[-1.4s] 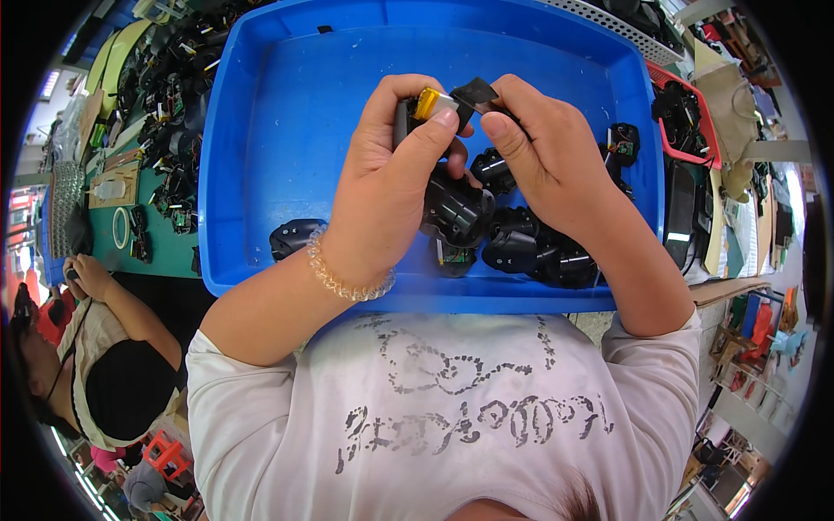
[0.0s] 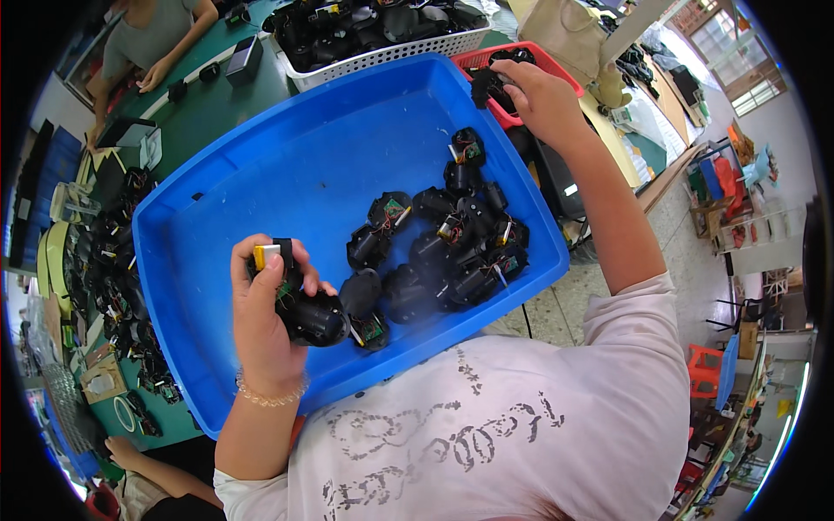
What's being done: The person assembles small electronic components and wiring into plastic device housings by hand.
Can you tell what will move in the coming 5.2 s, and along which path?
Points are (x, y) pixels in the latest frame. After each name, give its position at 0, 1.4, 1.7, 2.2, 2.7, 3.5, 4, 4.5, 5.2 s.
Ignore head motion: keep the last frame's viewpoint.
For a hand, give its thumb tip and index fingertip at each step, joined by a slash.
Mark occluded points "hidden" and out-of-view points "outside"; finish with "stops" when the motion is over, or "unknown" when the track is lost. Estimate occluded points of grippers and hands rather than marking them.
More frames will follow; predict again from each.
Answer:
black mouse housing with wired battery: hidden (306, 298) (309, 302) (293, 291) (313, 312) (323, 322) (340, 312) (281, 264) (256, 253)
green-handled thread snips: (502, 76) hidden (340, 245) (352, 218) (367, 294) (365, 308) (365, 273) (336, 257) (409, 297)
right hand: (510, 87)/(499, 66) (309, 266)/(287, 233) (311, 259)/(294, 232) (322, 243)/(304, 224) (342, 266)/(312, 271) (342, 304)/(315, 281) (352, 273)/(321, 274) (302, 260)/(287, 265) (353, 301)/(339, 311)

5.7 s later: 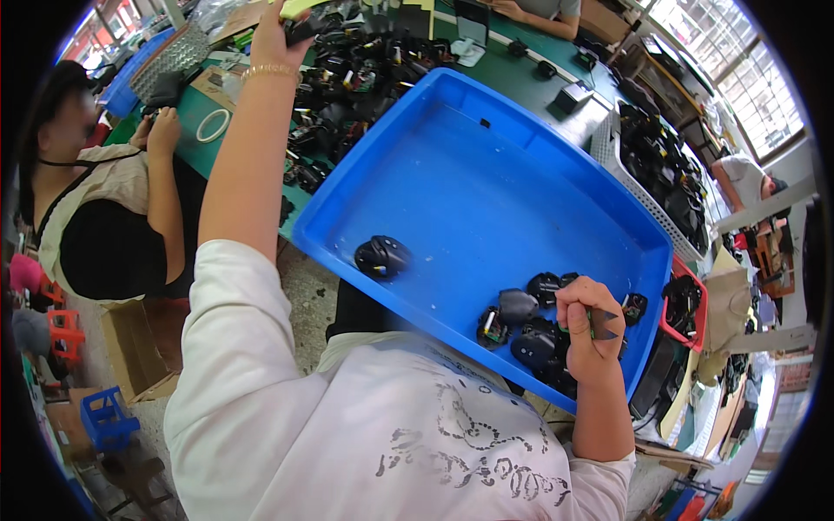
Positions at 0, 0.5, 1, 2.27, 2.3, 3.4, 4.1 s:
black mouse housing with wired battery: (380, 257) (380, 257) (380, 257) (472, 236) (492, 236) (566, 254) (578, 258)
green-handled thread snips: (596, 324) (586, 285) (626, 283) (631, 289) (625, 285) (602, 269) (616, 272)
left hand: (274, 7)/(279, 14) (353, 22)/(356, 26) (389, 13)/outside (453, 250)/(458, 225) (470, 251)/(477, 228) (556, 191)/(579, 228) (575, 231)/(588, 229)
right hand: (565, 302)/(557, 298) (567, 267)/(559, 264) (617, 261)/(611, 258) (644, 267)/(623, 255) (628, 265)/(609, 255) (563, 266)/(580, 259) (589, 259)/(599, 256)

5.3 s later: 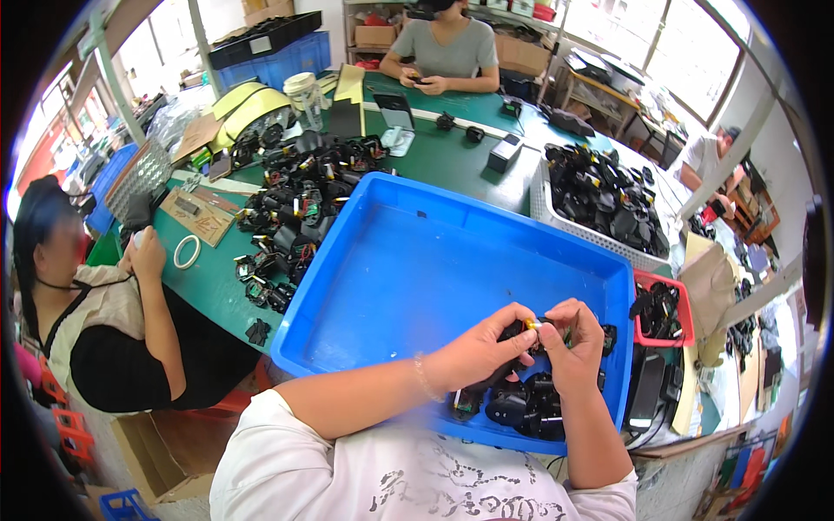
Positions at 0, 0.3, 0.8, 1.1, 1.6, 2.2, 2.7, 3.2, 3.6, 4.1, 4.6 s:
black mouse housing with wired battery: (502, 358) (519, 346) (520, 347) (518, 349) (520, 353) (519, 350) (506, 357) (510, 367) (513, 360) (516, 352) (504, 371)
green-handled thread snips: (568, 336) (575, 330) (562, 331) (565, 329) (568, 331) (567, 330) (572, 341) (571, 353) (571, 349) (568, 349) (563, 358)
right hand: (538, 330)/(550, 324) (547, 328)/(556, 326) (545, 326)/(547, 325) (541, 328)/(542, 324) (538, 338)/(543, 333) (541, 330)/(546, 327) (545, 339)/(542, 324) (534, 359)/(540, 341) (541, 343)/(535, 335) (543, 341)/(539, 338) (550, 351)/(549, 344)

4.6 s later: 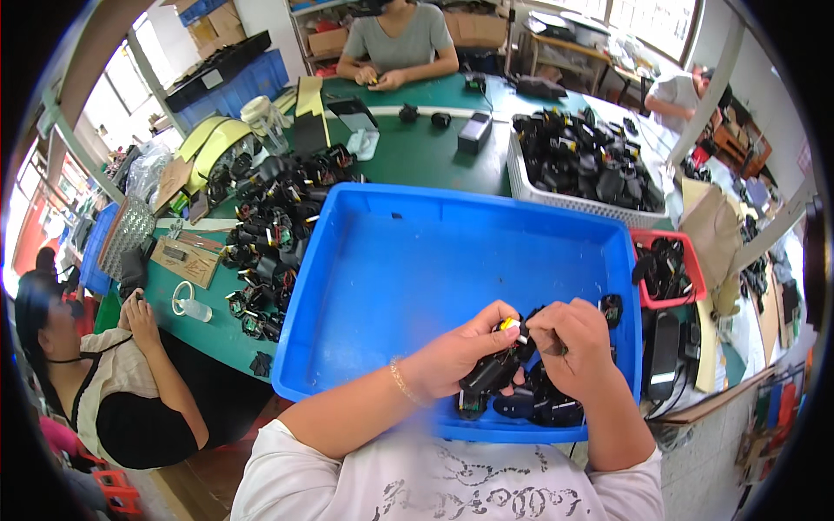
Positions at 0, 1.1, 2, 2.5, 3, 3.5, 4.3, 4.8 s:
black mouse housing with wired battery: (496, 366) (498, 361) (498, 361) (496, 359) (498, 359) (497, 352) (487, 330) (476, 309)
green-handled thread snips: (558, 343) (539, 332) (544, 329) (542, 318) (545, 331) (552, 327) (567, 309) (535, 322)
left hand: (515, 321)/(520, 331) (516, 324)/(518, 328) (516, 331)/(517, 328) (516, 330)/(516, 327) (521, 329)/(518, 331) (522, 333)/(520, 329) (504, 308)/(500, 305) (476, 275)/(472, 275)
right hand: (544, 337)/(538, 331) (534, 332)/(530, 325) (524, 325)/(532, 323) (524, 307)/(528, 319) (526, 318)/(534, 318) (531, 315)/(538, 322) (566, 277)/(548, 287) (530, 307)/(512, 312)

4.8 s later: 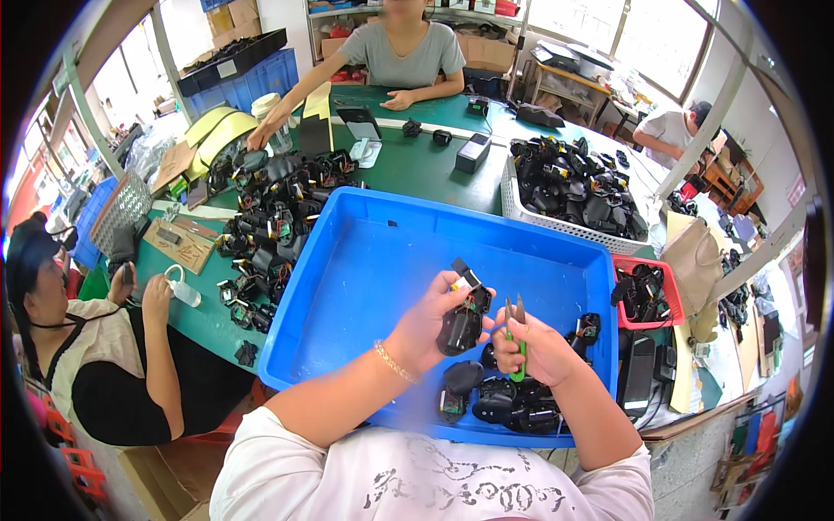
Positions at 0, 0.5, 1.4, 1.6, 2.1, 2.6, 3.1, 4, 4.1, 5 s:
black mouse housing with wired battery: (463, 319) (462, 312) (465, 330) (468, 342) (470, 349) (468, 354) (475, 349) (482, 357) stops
green-handled thread snips: (516, 336) (532, 308) (537, 304) (534, 312) (531, 322) (528, 329) (670, 275) (638, 289) (637, 287) hidden
left hand: (465, 287)/(461, 287) (460, 278)/(460, 276) (476, 299)/(486, 290) (486, 319)/(493, 309) (496, 337)/(499, 327) (495, 344)/(497, 336) (491, 336)/(494, 328) (492, 349)/(488, 343) stops
right hand: (512, 321)/(495, 325) (536, 294)/(514, 280) (537, 311)/(539, 300) (534, 322)/(540, 305) (531, 335)/(536, 314) (529, 340)/(534, 319) (641, 291)/(639, 278) (640, 307)/(636, 282) (640, 307)/(634, 282) (645, 310)/(626, 276)

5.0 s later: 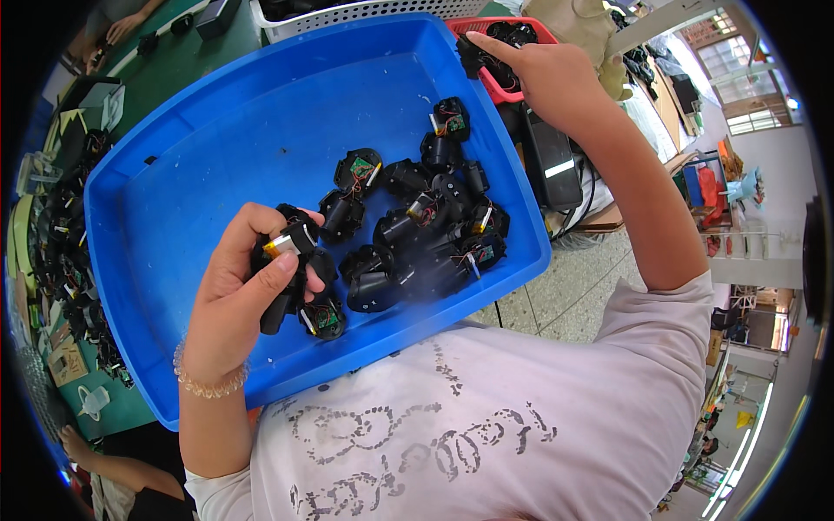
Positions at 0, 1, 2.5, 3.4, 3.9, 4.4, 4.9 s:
black mouse housing with wired battery: (285, 268) (281, 283) (287, 309) (294, 301) (299, 305) (290, 300) (293, 264)
green-handled thread snips: hidden (338, 213) (374, 294) (363, 286) (351, 298) (344, 248) (363, 213)
left hand: (290, 251)/(285, 239) (283, 231)/(296, 214) (274, 309)/(320, 214) (258, 224)/(326, 224) (257, 212)/(337, 217) (251, 222)/(326, 217) (304, 265)/(310, 201)
right hand: (529, 70)/(480, 33) (317, 233)/(288, 204) (351, 256)/(315, 243) (350, 245)/(313, 238) (346, 257)/(324, 251) (338, 243)/(301, 236) (313, 259)/(306, 208)

